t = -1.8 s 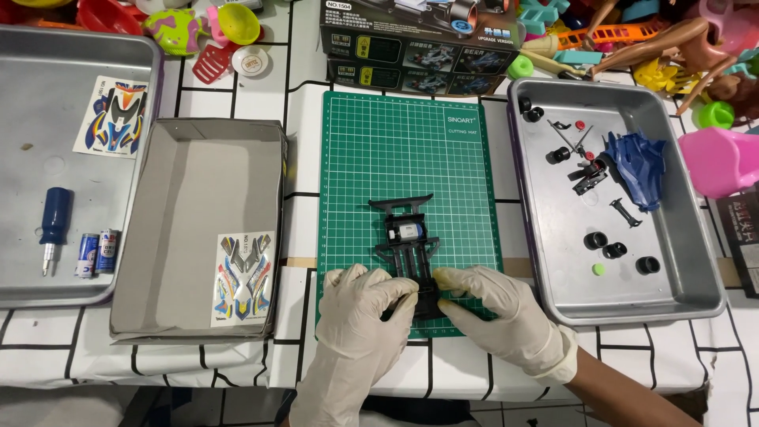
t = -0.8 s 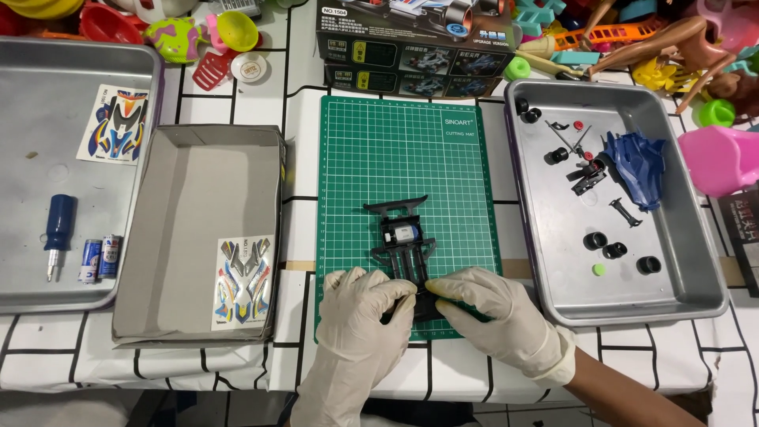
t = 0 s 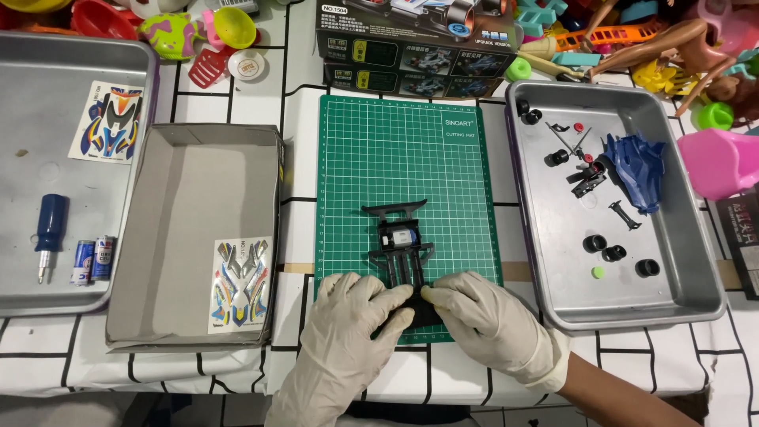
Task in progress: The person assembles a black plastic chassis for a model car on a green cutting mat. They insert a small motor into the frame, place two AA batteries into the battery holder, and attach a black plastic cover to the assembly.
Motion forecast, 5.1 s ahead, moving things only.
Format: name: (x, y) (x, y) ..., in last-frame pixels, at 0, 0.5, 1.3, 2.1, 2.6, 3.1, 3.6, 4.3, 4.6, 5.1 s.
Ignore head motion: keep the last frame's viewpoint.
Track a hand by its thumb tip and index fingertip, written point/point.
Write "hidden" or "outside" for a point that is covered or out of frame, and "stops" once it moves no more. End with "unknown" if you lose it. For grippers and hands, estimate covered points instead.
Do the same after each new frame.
blue AA battery: (103, 259) (103, 259) (103, 259) (91, 248) (163, 265) (445, 315) (415, 258) (399, 261) (392, 259) (394, 256)
blue AA battery: (83, 262) (83, 262) (83, 262) (126, 276) (166, 288) hidden hidden hidden hidden hidden
left hand: (408, 310)/(409, 287) (410, 304)/(408, 285) (382, 327)/(370, 289) (82, 256)/(85, 246) (181, 266)/(173, 237) (460, 322)/(441, 272) (435, 333)/(369, 263) (430, 322)/(377, 284) (430, 323)/(378, 280) (434, 330)/(374, 262)
right hand: (444, 300)/(426, 293) (453, 294)/(452, 288) (469, 293)/(453, 277) (459, 299)/(441, 293) (466, 296)/(456, 283) (465, 306)/(452, 281) (423, 249)/(424, 228) (410, 261)/(407, 240) (411, 270)/(409, 248) (435, 252)/(432, 236)

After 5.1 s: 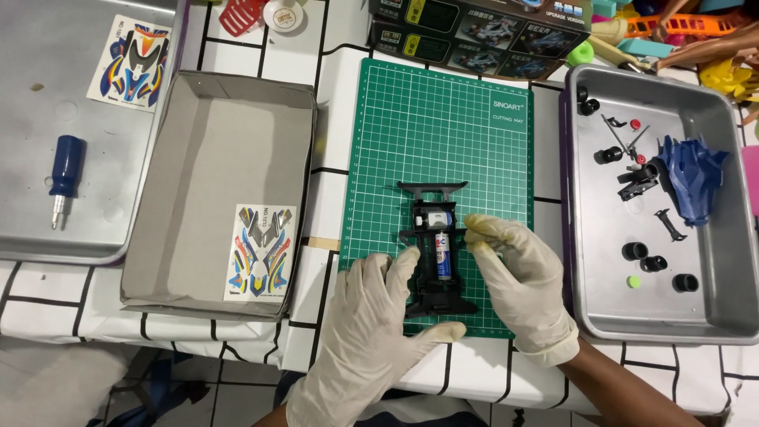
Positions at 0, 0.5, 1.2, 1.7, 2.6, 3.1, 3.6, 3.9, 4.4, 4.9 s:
black plastic car chassis: (435, 248) (437, 234) (440, 251) (440, 250) (437, 246) (440, 247) (448, 252) (451, 242) (447, 255) (454, 264)
blue AA battery: (442, 255) (442, 255) (442, 255) (442, 255) (442, 255) (442, 255) (461, 266) (475, 259) (460, 256) (457, 257)
blue AA battery: hidden hidden (488, 253) (496, 249) (440, 253) (436, 249) (446, 264) (459, 261) (461, 266) (469, 259)
left hand: (468, 330)/(411, 251) (407, 310)/(405, 281) (464, 325)/(417, 214) (456, 328)/(420, 219) (459, 327)/(423, 222) (458, 328)/(419, 218) (452, 317)/(390, 211) (442, 306)/(378, 204) (447, 279)/(414, 226) (448, 271)/(427, 217)
right hand: (476, 247)/(476, 230) (453, 303)/(470, 263) (490, 258)/(511, 236) (510, 230)/(508, 215) (444, 269)/(466, 275) (442, 277)/(436, 268) (426, 282)/(476, 203) (445, 272)/(470, 204) (480, 260)/(452, 218) (464, 257)/(471, 220)

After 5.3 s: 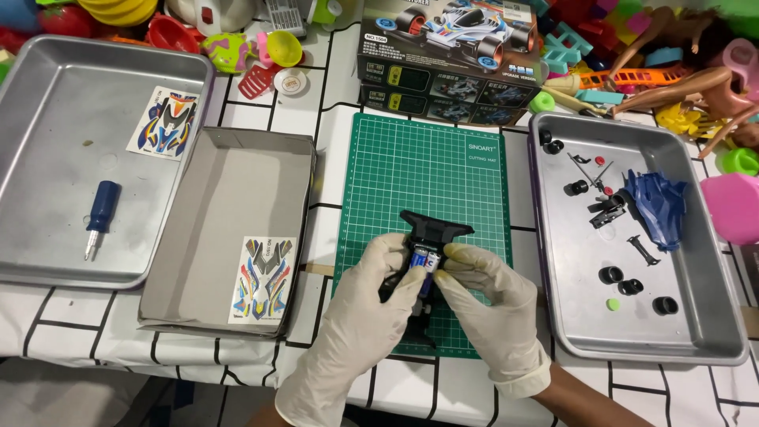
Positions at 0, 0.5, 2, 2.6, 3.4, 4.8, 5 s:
black plastic car chassis: (425, 279) (420, 294) stops
blue AA battery: (417, 264) (413, 290) (407, 300) stops
blue AA battery: (431, 270) (426, 289) (417, 297) (420, 299) (415, 298) stops
left hand: (423, 269)/(414, 239) (411, 270)/(414, 269) (412, 275)/(408, 297) (415, 277)/(404, 298) (412, 277)/(408, 292) (409, 274)/(412, 291) (407, 272)/(410, 292)
right hand: (438, 279)/(451, 250) (427, 295)/(438, 266) (429, 292)/(430, 273) stops

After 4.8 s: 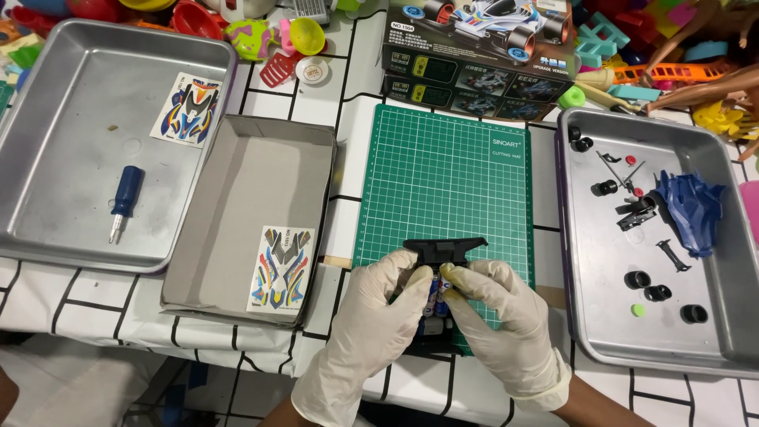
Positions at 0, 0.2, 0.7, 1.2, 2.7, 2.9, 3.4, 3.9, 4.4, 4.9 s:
blue AA battery: (429, 300) (429, 301) hidden hidden (466, 293) (359, 279) (78, 222) (104, 212) stops
blue AA battery: (442, 298) (442, 298) (436, 297) (441, 292) hidden hidden hidden (112, 230) stops
left hand: (431, 271)/(433, 289) (429, 270)/(431, 290) (433, 273)/(435, 289) (427, 266)/(407, 294) (461, 293)/(457, 284) (359, 284)/(363, 256) (100, 220)/(67, 232) (265, 265)/(262, 248) (437, 282)/(416, 248) (439, 288)/(425, 253)
right hand: (447, 291)/(451, 271) (447, 291)/(450, 270) (449, 290)/(446, 270) (445, 293)/(445, 270) (486, 283)/(494, 252) (508, 261)/(511, 235) (497, 260)/(491, 242) (482, 264)/(477, 250) (469, 276)/(469, 255) (461, 281)/(462, 268)

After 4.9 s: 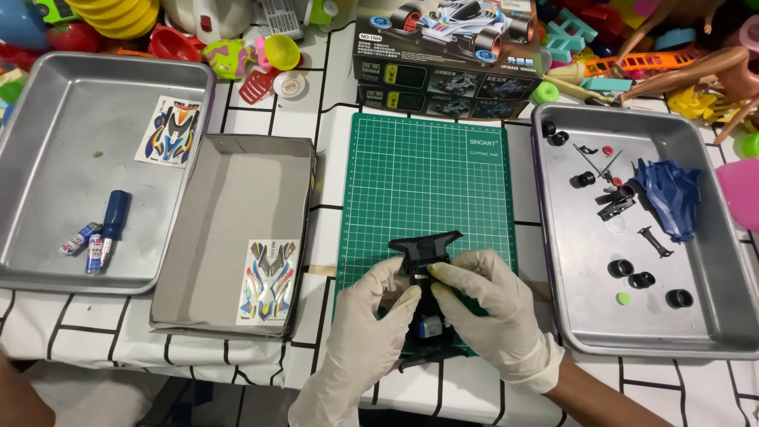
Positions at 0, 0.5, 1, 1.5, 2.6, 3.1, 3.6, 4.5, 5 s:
black plastic car chassis: (427, 299) (427, 304) (431, 308) (427, 314) (400, 310) (399, 311) (401, 313) (403, 316) (417, 323)
left hand: (417, 291)/(405, 257) (419, 295)/(411, 262) (429, 296)/(427, 274) (419, 289)/(427, 297) (381, 293)/(378, 283) (382, 296)/(369, 267) (388, 293)/(368, 271) (388, 294)/(370, 271) (402, 297)/(382, 289)
right hand: (438, 282)/(435, 269) (439, 284)/(432, 275) (448, 282)/(446, 274) (444, 293)/(439, 282) (673, 247)/(667, 230) (642, 183)/(642, 167) (613, 178)/(609, 173) (605, 188)/(616, 195) (597, 182)/(591, 176)

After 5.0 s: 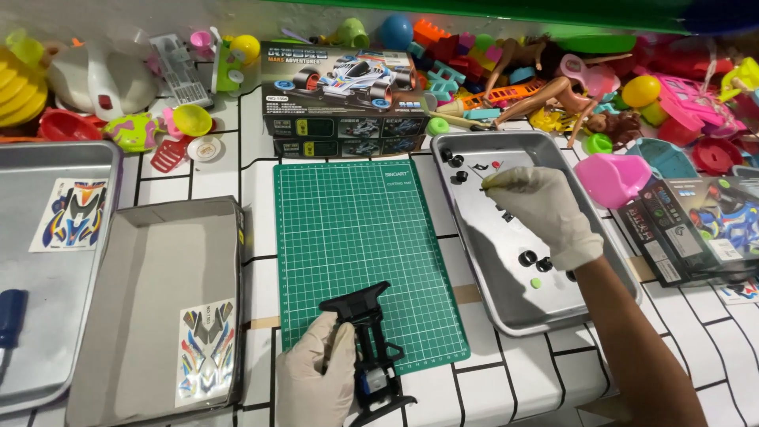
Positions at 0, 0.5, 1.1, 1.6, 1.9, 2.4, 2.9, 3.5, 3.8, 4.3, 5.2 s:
small black plastic cover: (510, 207) (510, 207) (510, 207) (510, 207) (510, 207) (510, 207) (510, 207) (510, 207) (507, 207) (495, 219) (485, 229)
left hand: (350, 330)/(331, 327) (355, 332)/(356, 328) (357, 336)/(346, 301) (349, 330)/(349, 309) (359, 334)/(353, 320) (366, 337)/(361, 316) (358, 335)/(348, 319) (348, 340)/(326, 318) (351, 341)/(331, 315) stops
right hand: (488, 193)/(483, 189) (388, 316)/(375, 311) (400, 318)/(384, 317) (396, 302)/(398, 272) (374, 322)/(366, 278) (375, 322)/(366, 286) (384, 307)/(374, 267) (529, 206)/(531, 186) (516, 216)/(514, 199) (502, 229)/(507, 217) (504, 234)/(484, 219)

